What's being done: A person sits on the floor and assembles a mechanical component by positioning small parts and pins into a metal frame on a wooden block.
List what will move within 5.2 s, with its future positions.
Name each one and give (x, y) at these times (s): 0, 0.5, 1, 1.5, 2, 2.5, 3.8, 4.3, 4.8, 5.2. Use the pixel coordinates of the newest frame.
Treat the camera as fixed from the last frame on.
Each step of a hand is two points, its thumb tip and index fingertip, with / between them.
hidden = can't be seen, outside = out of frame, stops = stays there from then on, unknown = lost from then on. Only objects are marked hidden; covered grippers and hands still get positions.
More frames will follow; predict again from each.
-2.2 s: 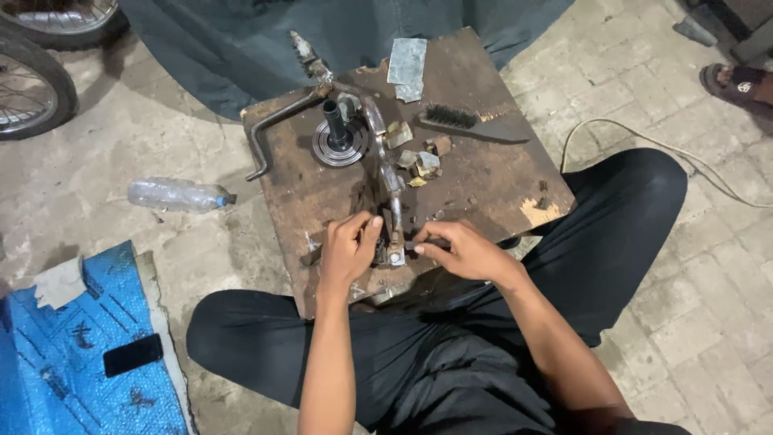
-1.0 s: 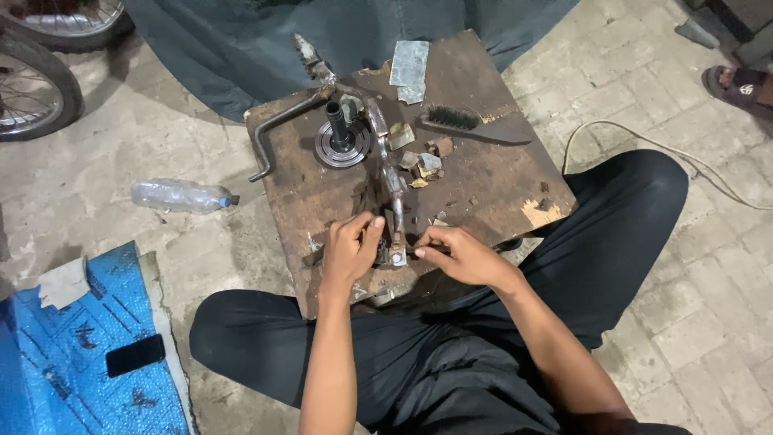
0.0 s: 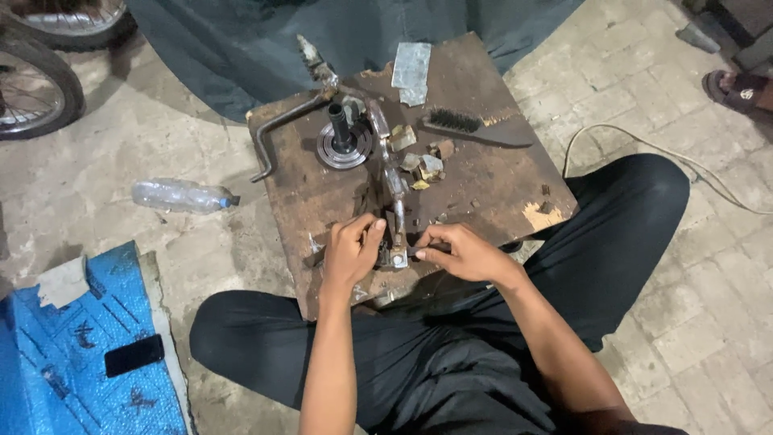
small flat metal file: (429, 248) (427, 248) (428, 250) (426, 252) (425, 252) (426, 252) (428, 251) (441, 246) (444, 241) (444, 238)
left hand: (378, 212)/(376, 243) (378, 213)/(375, 244) (377, 211)/(376, 243) (377, 211)/(377, 242) (377, 213)/(376, 243) (376, 213)/(375, 242) (380, 211)/(377, 242) (391, 230)/(386, 242) (394, 228)/(389, 251) (382, 219)/(373, 257)
right hand: (422, 254)/(421, 254) (419, 253)/(418, 256) (418, 255)/(418, 257) (418, 255)/(417, 257) (415, 253)/(414, 255) (419, 253)/(418, 255) (419, 254)/(416, 256) (434, 253)/(431, 244) (438, 243)/(433, 244) (438, 240)/(433, 242)

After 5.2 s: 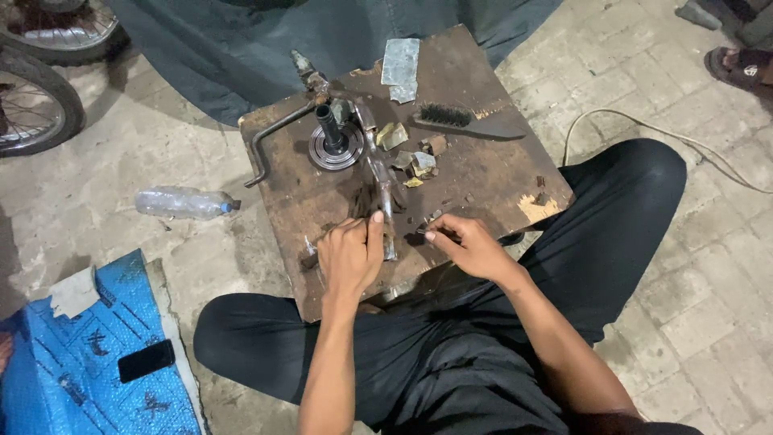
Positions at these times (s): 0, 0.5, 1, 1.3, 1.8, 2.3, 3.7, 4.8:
small flat metal file: (440, 232) (436, 239) (421, 243) (421, 241) (417, 240) (420, 243) stops
right hand: (433, 234)/(428, 236) (429, 244)/(427, 240) (417, 249)/(413, 245) (415, 250)/(413, 250) (412, 247)/(406, 242) (415, 248)/(405, 243) (421, 249)/(421, 252) (413, 255)/(412, 245)

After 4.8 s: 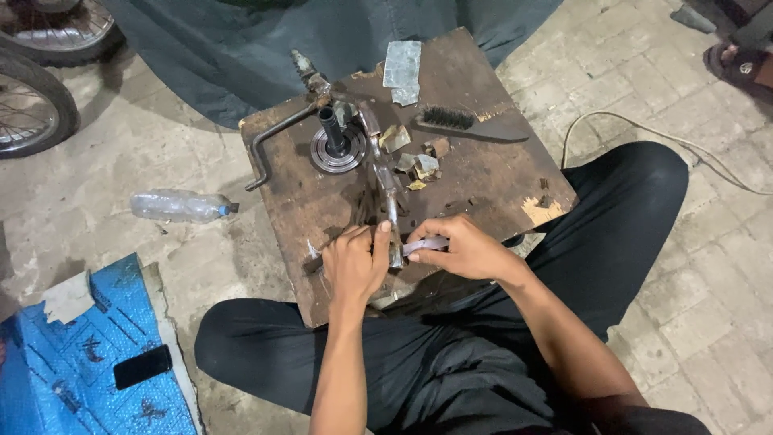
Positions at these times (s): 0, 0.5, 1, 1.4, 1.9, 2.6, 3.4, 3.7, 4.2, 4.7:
left hand: (381, 218)/(371, 264) (379, 218)/(371, 264) (383, 221)/(370, 262) (380, 220)/(372, 264) (382, 225)/(373, 268) (389, 231)/(380, 257) (407, 265)/(389, 245) (407, 256)/(388, 240) (403, 261)/(386, 251) (404, 262)/(387, 247)

